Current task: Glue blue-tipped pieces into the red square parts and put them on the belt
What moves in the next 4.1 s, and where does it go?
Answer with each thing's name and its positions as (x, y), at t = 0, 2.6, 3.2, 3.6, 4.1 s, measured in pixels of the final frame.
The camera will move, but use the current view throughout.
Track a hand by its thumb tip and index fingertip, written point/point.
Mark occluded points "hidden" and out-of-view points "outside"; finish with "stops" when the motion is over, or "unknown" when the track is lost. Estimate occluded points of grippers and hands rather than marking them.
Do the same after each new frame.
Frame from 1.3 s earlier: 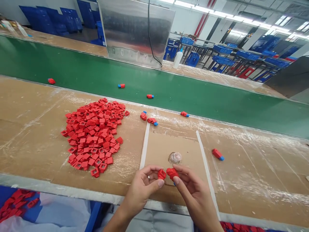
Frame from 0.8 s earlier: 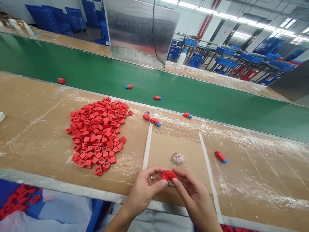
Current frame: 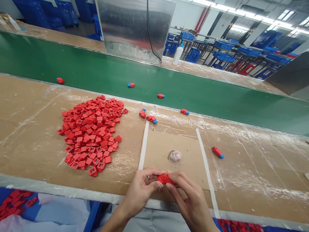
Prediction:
red piece with blue tip: (161, 96) (183, 99) (193, 155) (185, 154) (183, 155)
red square part: hidden hidden (156, 167) (167, 168) (166, 171)
right hand: (170, 183)/(163, 179) (182, 99)/(182, 98) (195, 158)/(189, 149) (187, 156)/(182, 153) (185, 157)/(181, 156)

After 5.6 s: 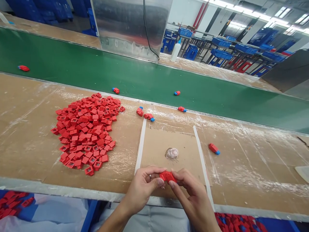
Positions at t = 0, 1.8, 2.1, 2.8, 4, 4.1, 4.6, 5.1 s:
red piece with blue tip: (177, 93) (177, 93) (189, 89) (206, 134) (186, 148) (187, 147) (175, 167) (172, 171)
red square part: hidden (115, 127) (125, 133) (155, 153) (162, 168) (162, 168) (163, 171) (164, 173)
left hand: (166, 179)/(168, 170) (115, 125)/(119, 126) unknown
right hand: (172, 182)/(168, 180) (194, 98)/(195, 99) (190, 93)/(191, 97) (200, 142)/(194, 137) (184, 151)/(180, 147) (186, 150)/(181, 144) (177, 170)/(172, 161) (174, 174)/(168, 166)

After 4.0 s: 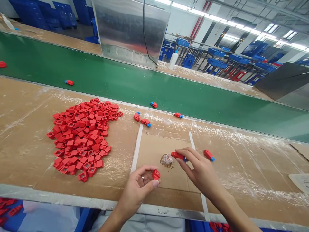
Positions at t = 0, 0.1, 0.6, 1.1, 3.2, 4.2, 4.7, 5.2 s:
red piece with blue tip: (178, 155) (179, 154) (168, 173) (167, 178) hidden hidden hidden hidden
red piece with blue tip: (154, 105) (154, 105) (154, 105) (154, 105) (154, 105) (202, 111) (201, 106) (206, 112)
left hand: (160, 180)/(158, 170) (159, 181)/(157, 170) (160, 184)/(160, 173) (162, 186)/(162, 174) (104, 118)/(107, 122) (126, 157)/(127, 152) unknown
right hand: (179, 158)/(175, 153) (181, 157)/(176, 151) (171, 177)/(166, 167) (168, 181)/(163, 172) (211, 121)/(209, 122) (198, 116)/(202, 115) (195, 112)/(198, 111) (195, 121)/(194, 120)

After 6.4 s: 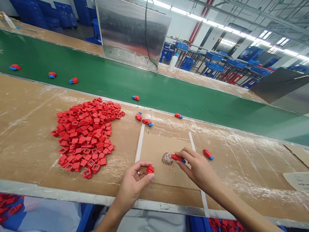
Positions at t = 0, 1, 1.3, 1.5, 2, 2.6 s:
red piece with blue tip: (178, 158) (167, 170) (162, 172) (162, 174) (161, 175) (159, 174)
red square part: (150, 169) (154, 174) (155, 174) (155, 175) (155, 176) (152, 174)
left hand: (154, 175)/(152, 166) (157, 179)/(156, 169) (157, 180)/(157, 170) (157, 180)/(158, 170) (159, 181)/(159, 175) (156, 178)/(158, 171)
right hand: (178, 159)/(175, 158) (170, 174)/(167, 167) (163, 175)/(161, 169) (163, 177)/(160, 170) (161, 179)/(158, 180) (159, 178)/(154, 181)

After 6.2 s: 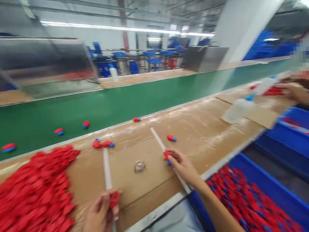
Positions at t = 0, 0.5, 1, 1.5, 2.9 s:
red piece with blue tip: (167, 157) (146, 161) (142, 168) (140, 168) (132, 213)
red square part: (114, 199) (123, 203) (125, 206) (125, 206) (132, 214)
left hand: (110, 197)/(116, 195) (122, 207)/(125, 195) (126, 209)/(127, 198) (125, 209)/(127, 198) (135, 217)/(137, 208)
right hand: (167, 155)/(164, 151) (147, 164)/(143, 159) (142, 169)/(140, 169) (140, 170)/(139, 171) (139, 213)/(135, 212)

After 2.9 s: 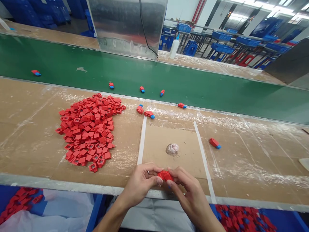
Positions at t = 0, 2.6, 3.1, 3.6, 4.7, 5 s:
red piece with blue tip: (112, 85) (112, 85) (138, 69) (175, 90) (194, 143) (182, 146)
right hand: (169, 179)/(164, 176) (160, 91)/(163, 89) (138, 91)/(141, 89) (168, 112)/(166, 109) (189, 147)/(184, 143) (182, 148)/(178, 146)

